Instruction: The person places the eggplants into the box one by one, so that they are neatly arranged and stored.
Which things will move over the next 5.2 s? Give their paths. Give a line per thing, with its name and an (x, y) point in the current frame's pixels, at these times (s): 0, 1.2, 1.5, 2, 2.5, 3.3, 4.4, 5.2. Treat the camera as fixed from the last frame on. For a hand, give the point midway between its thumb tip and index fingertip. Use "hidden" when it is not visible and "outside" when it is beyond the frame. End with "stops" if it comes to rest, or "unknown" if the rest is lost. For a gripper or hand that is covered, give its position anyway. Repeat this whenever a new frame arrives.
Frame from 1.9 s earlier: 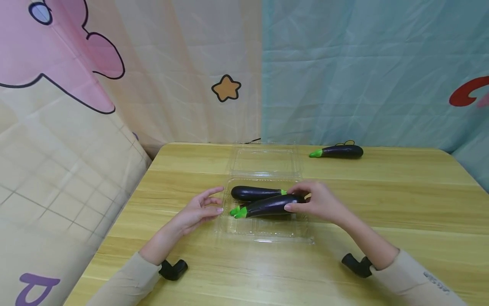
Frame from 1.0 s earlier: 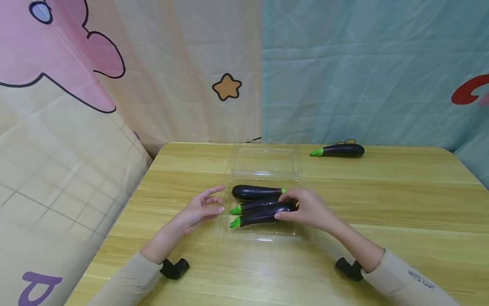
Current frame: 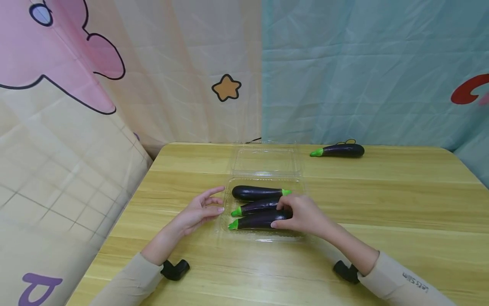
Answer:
right hand: (273, 221) (274, 220) (278, 214) (291, 201) (310, 188) (348, 168) (359, 149) (351, 143)

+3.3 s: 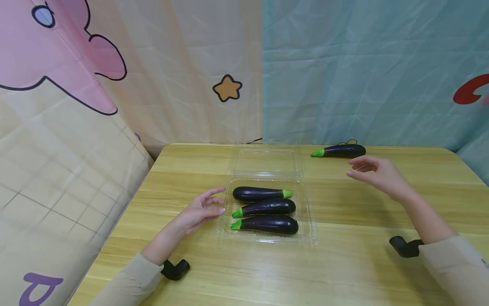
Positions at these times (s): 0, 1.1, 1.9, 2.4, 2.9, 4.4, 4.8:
purple eggplant with green stem: (341, 150) (341, 150) (339, 150) (339, 150) (338, 151) (336, 154) (330, 156)
right hand: (349, 169) (360, 149) (352, 143) (350, 147) (349, 150) (351, 154) (346, 156)

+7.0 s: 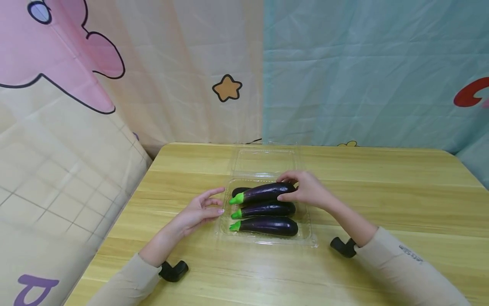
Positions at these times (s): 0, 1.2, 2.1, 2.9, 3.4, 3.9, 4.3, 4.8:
clear plastic clamshell box: (267, 192) (267, 192) (267, 192) (267, 192) (267, 192) (267, 185) stops
right hand: (276, 192) (275, 190) (297, 174) (306, 173) (303, 173) (303, 172) (303, 173) (303, 177)

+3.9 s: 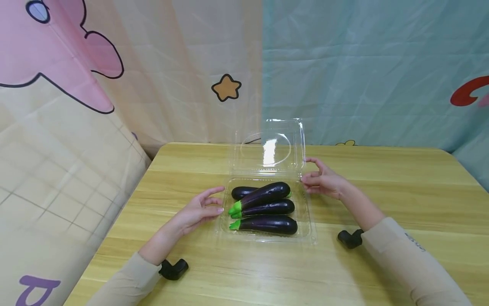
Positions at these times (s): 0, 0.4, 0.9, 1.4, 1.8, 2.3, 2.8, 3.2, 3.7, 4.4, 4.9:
clear plastic clamshell box: (267, 184) (267, 181) (267, 184) (266, 200) (266, 204) stops
left hand: (221, 200) (221, 200) (219, 196) (217, 192) (215, 189) (217, 192) (217, 194) (217, 194) (217, 193) (219, 196) (218, 197)
right hand: (302, 171) (302, 172) (303, 176) (303, 179) (305, 183) (308, 184) (303, 180) (303, 176) (311, 184) (312, 209) (309, 214)

